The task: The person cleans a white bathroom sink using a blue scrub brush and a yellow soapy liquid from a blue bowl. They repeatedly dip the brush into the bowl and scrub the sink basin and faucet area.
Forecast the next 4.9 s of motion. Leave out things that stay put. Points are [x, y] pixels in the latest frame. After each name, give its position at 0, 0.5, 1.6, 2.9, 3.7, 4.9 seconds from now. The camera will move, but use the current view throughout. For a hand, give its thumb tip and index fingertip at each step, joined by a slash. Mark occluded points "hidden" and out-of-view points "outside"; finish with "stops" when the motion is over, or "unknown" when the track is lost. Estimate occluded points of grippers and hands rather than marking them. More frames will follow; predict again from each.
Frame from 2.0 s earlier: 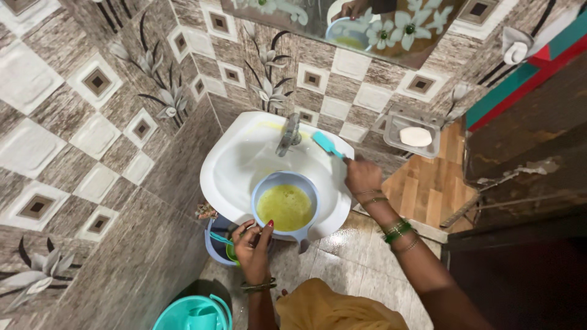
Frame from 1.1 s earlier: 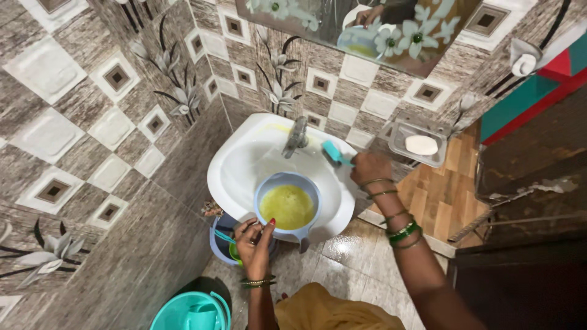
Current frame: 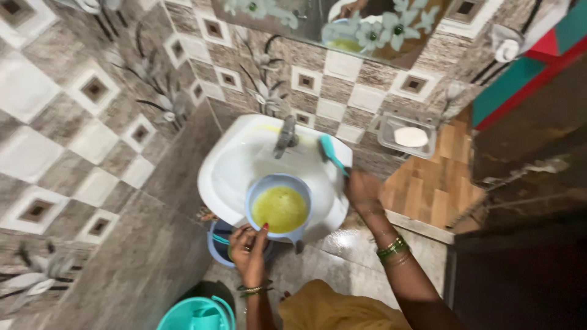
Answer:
light blue plastic bowl: [279, 206] [272, 207] [274, 208] [310, 211] [308, 209] [300, 213]
turquoise scrub brush: [335, 159] [328, 167] [334, 173] [354, 168] [361, 173] [330, 165]
left hand: [265, 229]/[261, 233] [256, 231]/[252, 235] [259, 231]/[256, 236] [291, 233]/[287, 240] [291, 231]/[288, 238] [282, 236]/[279, 243]
right hand: [345, 176]/[343, 171] [343, 185]/[341, 175] [349, 200]/[347, 186] [366, 194]/[365, 181] [368, 199]/[370, 186] [347, 183]/[343, 174]

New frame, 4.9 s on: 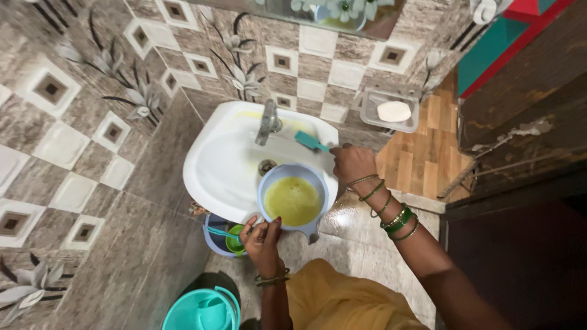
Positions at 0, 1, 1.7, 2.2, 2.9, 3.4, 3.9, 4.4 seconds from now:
light blue plastic bowl: [293, 197] [285, 200] [290, 196] [288, 196] [285, 196] [250, 198] [235, 197] [233, 201]
turquoise scrub brush: [319, 146] [294, 130] [303, 135] [298, 128] [302, 137] [285, 146] [298, 163] [274, 160]
left hand: [276, 222]/[274, 229] [271, 223]/[268, 229] [277, 221]/[272, 227] [276, 219]/[272, 224] [270, 220]/[266, 226] [240, 224]/[238, 229] [227, 224]/[224, 230] [225, 227]/[221, 233]
right hand: [338, 162]/[333, 153] [313, 142]/[310, 134] [323, 145]/[319, 138] [319, 139]/[315, 131] [324, 154]/[318, 143] [309, 163]/[299, 154] [318, 173]/[308, 167] [294, 170]/[287, 163]

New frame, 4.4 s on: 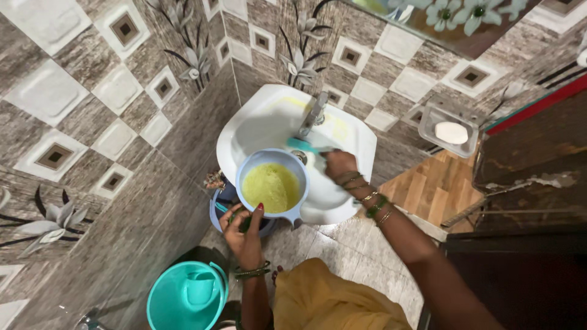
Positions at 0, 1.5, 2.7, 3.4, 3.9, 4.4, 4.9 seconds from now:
turquoise scrub brush: [309, 148] [326, 156] [315, 155] [304, 171] [285, 150] [321, 181] [344, 183]
right hand: [328, 164]/[321, 155] [339, 173]/[335, 165] [334, 174]/[327, 167] [300, 174]/[296, 165] [300, 167]/[295, 156] [340, 186]/[333, 181] [361, 175]/[360, 175]

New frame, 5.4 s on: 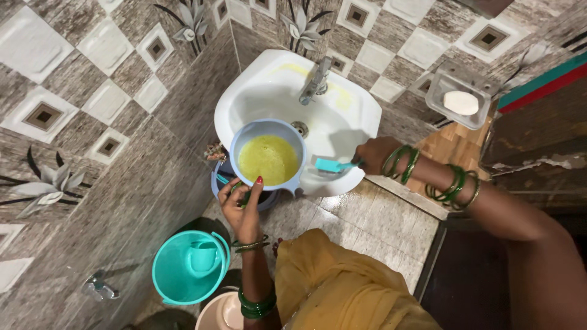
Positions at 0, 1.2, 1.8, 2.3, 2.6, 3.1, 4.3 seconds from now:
light blue plastic bowl: [268, 154] [262, 153] [242, 146] [218, 127] [219, 129] [216, 137] [224, 149]
turquoise scrub brush: [338, 166] [320, 163] [296, 120] [272, 122] [292, 152] [280, 145] [266, 119]
left hand: [260, 184]/[253, 190] [245, 181]/[242, 186] [229, 174]/[229, 178] [209, 163]/[211, 170] [208, 164]/[210, 171] [208, 173]/[211, 177] [216, 183]/[218, 189]
right hand: [364, 166]/[357, 163] [338, 166]/[328, 160] [307, 139]/[303, 130] [290, 137]/[285, 129] [322, 152]/[308, 148] [309, 148]/[298, 144] [289, 131]/[279, 120]

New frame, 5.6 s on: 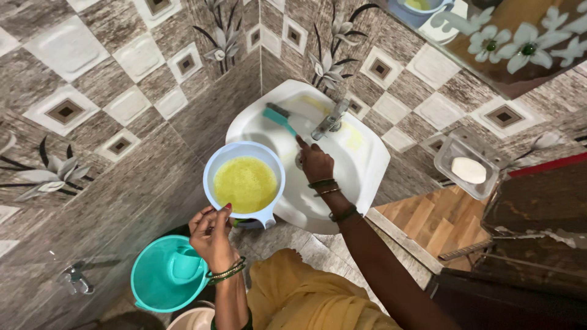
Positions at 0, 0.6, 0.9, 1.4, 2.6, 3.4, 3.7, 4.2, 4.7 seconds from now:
light blue plastic bowl: [244, 180] [247, 179] [251, 178] [254, 177] [258, 170] [261, 168] [267, 170] stops
turquoise scrub brush: [286, 126] [311, 138] [293, 131] [300, 181] [301, 143] [314, 153] [331, 178] [308, 191] [300, 200]
left hand: [226, 208]/[225, 212] [228, 207]/[227, 211] [232, 207]/[230, 211] [234, 202]/[231, 207] [243, 195]/[237, 198] [247, 194]/[241, 198] [252, 195]/[249, 200] stops
right hand: [305, 153]/[301, 136] [328, 164]/[321, 149] [314, 156]/[306, 142] [307, 184]/[301, 177] [314, 166]/[310, 152] [332, 174]/[325, 164] [348, 192]/[340, 183] [320, 195]/[312, 187] [312, 209]/[303, 198]

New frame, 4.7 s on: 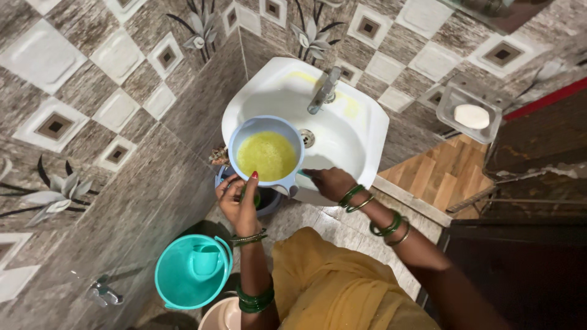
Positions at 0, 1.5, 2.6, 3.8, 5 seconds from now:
light blue plastic bowl: [266, 151] [279, 156] [283, 162] [298, 153] [311, 155]
turquoise scrub brush: [304, 173] [328, 163] [315, 140] [377, 117] [349, 97]
left hand: [254, 177]/[250, 183] [266, 184]/[259, 190] [272, 190]/[267, 197] [282, 177]/[279, 184] [295, 180]/[289, 184]
right hand: [316, 180]/[306, 172] [348, 177]/[342, 175] [336, 154]/[327, 145] [388, 136]/[389, 124] [368, 114]/[366, 113]

